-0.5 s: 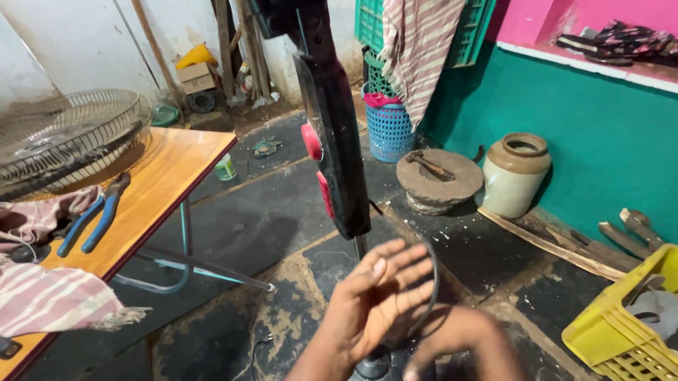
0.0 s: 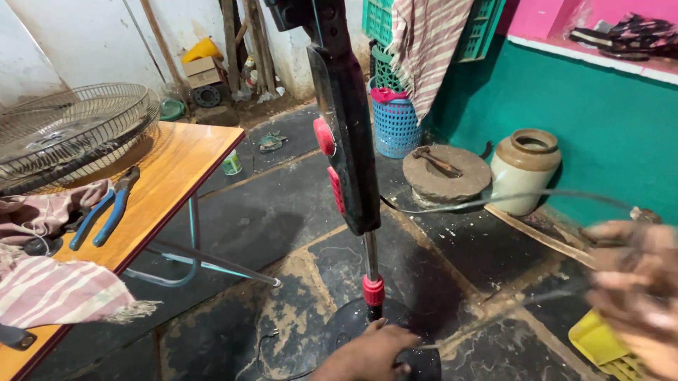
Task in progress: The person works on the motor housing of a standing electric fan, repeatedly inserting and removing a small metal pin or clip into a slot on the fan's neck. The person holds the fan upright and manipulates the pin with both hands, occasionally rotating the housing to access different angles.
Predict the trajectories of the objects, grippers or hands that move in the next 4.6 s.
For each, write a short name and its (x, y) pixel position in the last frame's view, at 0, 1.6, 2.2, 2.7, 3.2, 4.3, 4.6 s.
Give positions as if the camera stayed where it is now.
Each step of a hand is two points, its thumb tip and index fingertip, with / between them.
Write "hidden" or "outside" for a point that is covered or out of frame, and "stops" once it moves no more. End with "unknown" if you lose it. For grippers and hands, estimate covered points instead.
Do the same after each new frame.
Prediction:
black pedestal fan: (350, 143) (350, 143) (350, 143) (352, 139) (364, 133) (353, 130) (349, 135)
black power cord: (561, 195) (482, 357) (339, 265) stops
left hand: (397, 364)/(413, 343) (379, 325)/(368, 325) (368, 175)/(314, 127) (347, 182)/(378, 158) (368, 178)/(379, 150) (363, 170)/(366, 156) (385, 180)/(335, 131)
right hand: (597, 252)/(567, 256) (651, 233)/(672, 200) (406, 242)/(400, 227) (345, 248)/(356, 228) (350, 229)/(361, 204) (347, 229)/(361, 206) (337, 229)/(365, 204)

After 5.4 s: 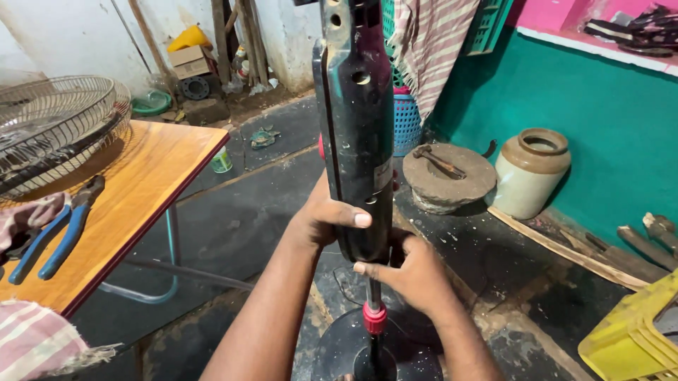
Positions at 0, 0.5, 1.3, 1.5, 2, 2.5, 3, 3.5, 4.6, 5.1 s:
black pedestal fan: (358, 148) (364, 133) (356, 162) (362, 171) (359, 176) (355, 178) (348, 176) (354, 172) (360, 168) (359, 165)
black power cord: (341, 288) (341, 288) (341, 288) (341, 288) (341, 288) (341, 288) (341, 288) (341, 288) (397, 269) (398, 264)
left hand: (361, 220)/(388, 167) (395, 158)/(345, 101) (390, 53)/(373, 42) (392, 55)/(381, 40) (374, 56)/(358, 53) (349, 50)/(342, 50) (355, 54)/(349, 57) (375, 57)/(355, 51) (386, 54)/(371, 39) (386, 50)/(368, 35)
right hand: (359, 270)/(369, 243) (363, 254)/(363, 229) (403, 272)/(413, 258) (412, 238)/(419, 218) (308, 22)/(340, 34) (308, 26)/(300, 53) (278, 19)/outside (421, 34)/(425, 16) (391, 276)/(400, 260) (391, 264)/(392, 263)

